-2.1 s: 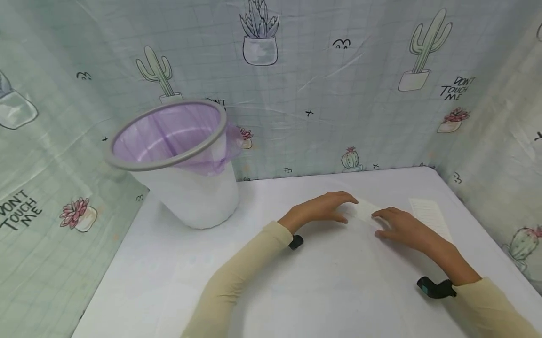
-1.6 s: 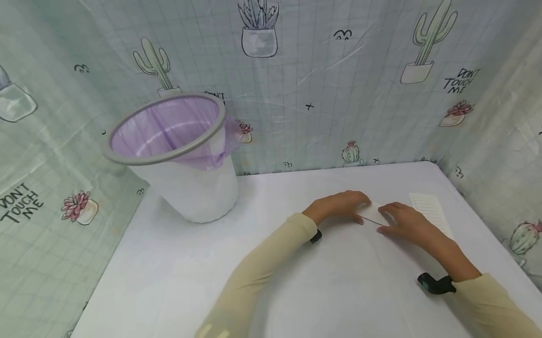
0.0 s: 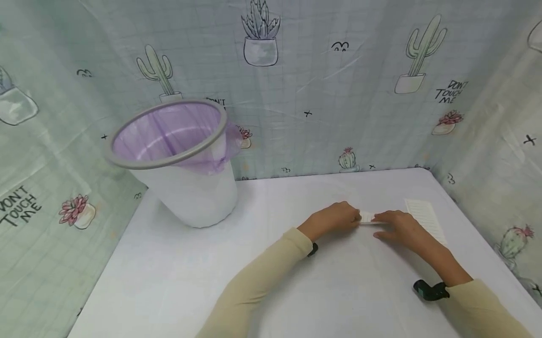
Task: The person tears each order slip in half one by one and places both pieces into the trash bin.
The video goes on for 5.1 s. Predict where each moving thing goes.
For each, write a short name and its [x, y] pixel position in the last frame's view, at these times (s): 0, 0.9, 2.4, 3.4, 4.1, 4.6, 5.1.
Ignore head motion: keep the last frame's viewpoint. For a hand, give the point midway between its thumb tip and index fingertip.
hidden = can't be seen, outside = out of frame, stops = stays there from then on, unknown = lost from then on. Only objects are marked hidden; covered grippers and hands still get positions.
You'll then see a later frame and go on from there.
white paper order slip: [367, 217] [364, 223] [355, 215] [329, 210] [324, 204] [320, 205] [278, 196]
left hand: [358, 226] [357, 219] [351, 210] [322, 195] [310, 192] [304, 194] [279, 186]
right hand: [373, 232] [373, 223] [359, 213] [339, 200] [338, 196] [337, 195] [352, 186]

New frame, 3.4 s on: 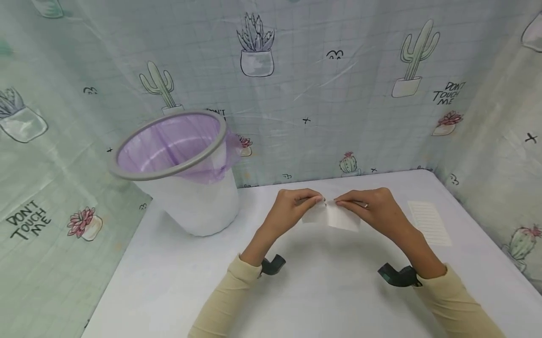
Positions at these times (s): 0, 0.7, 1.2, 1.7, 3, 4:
white paper order slip: [329, 215] [322, 210] [318, 211] [277, 202] [246, 196] hidden
left hand: [321, 201] [307, 198] [302, 200] [277, 193] [249, 189] unknown
right hand: [337, 205] [336, 201] [335, 201] [350, 191] [359, 178] unknown

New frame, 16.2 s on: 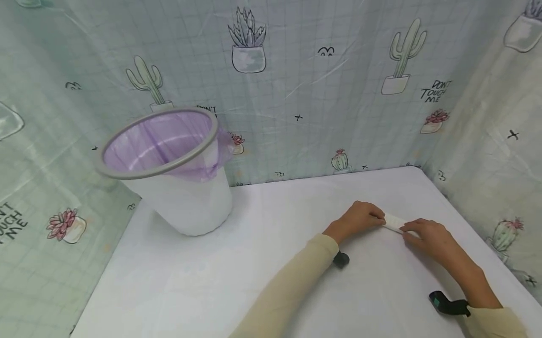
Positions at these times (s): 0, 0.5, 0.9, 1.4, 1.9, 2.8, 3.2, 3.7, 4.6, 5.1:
white paper order slip: [394, 223] [390, 228] [387, 231] [379, 228] [362, 222] [334, 215] [327, 216] [319, 215] [291, 201] [276, 195]
left hand: [385, 223] [380, 229] [378, 230] [373, 218] [357, 213] [329, 207] [321, 206] [313, 202] [289, 185] [273, 181]
right hand: [404, 235] [401, 232] [397, 232] [389, 226] [372, 222] [343, 211] [336, 209] [330, 205] [326, 192] [326, 187]

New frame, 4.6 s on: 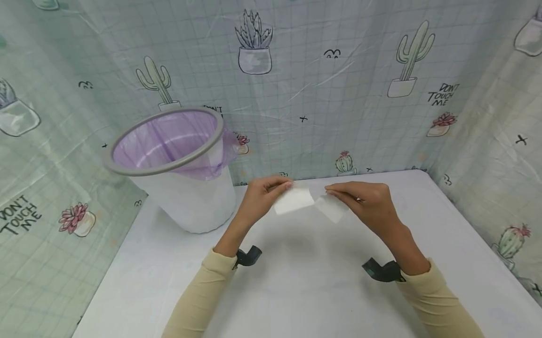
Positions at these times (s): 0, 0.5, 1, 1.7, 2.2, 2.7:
white paper order slip: [294, 201] [279, 195] [262, 197] [243, 194] [227, 182] hidden
left hand: [292, 185] [276, 181] [262, 184] [242, 184] [227, 173] unknown
right hand: [329, 193] [329, 188] [332, 189] [345, 183] [346, 172] unknown

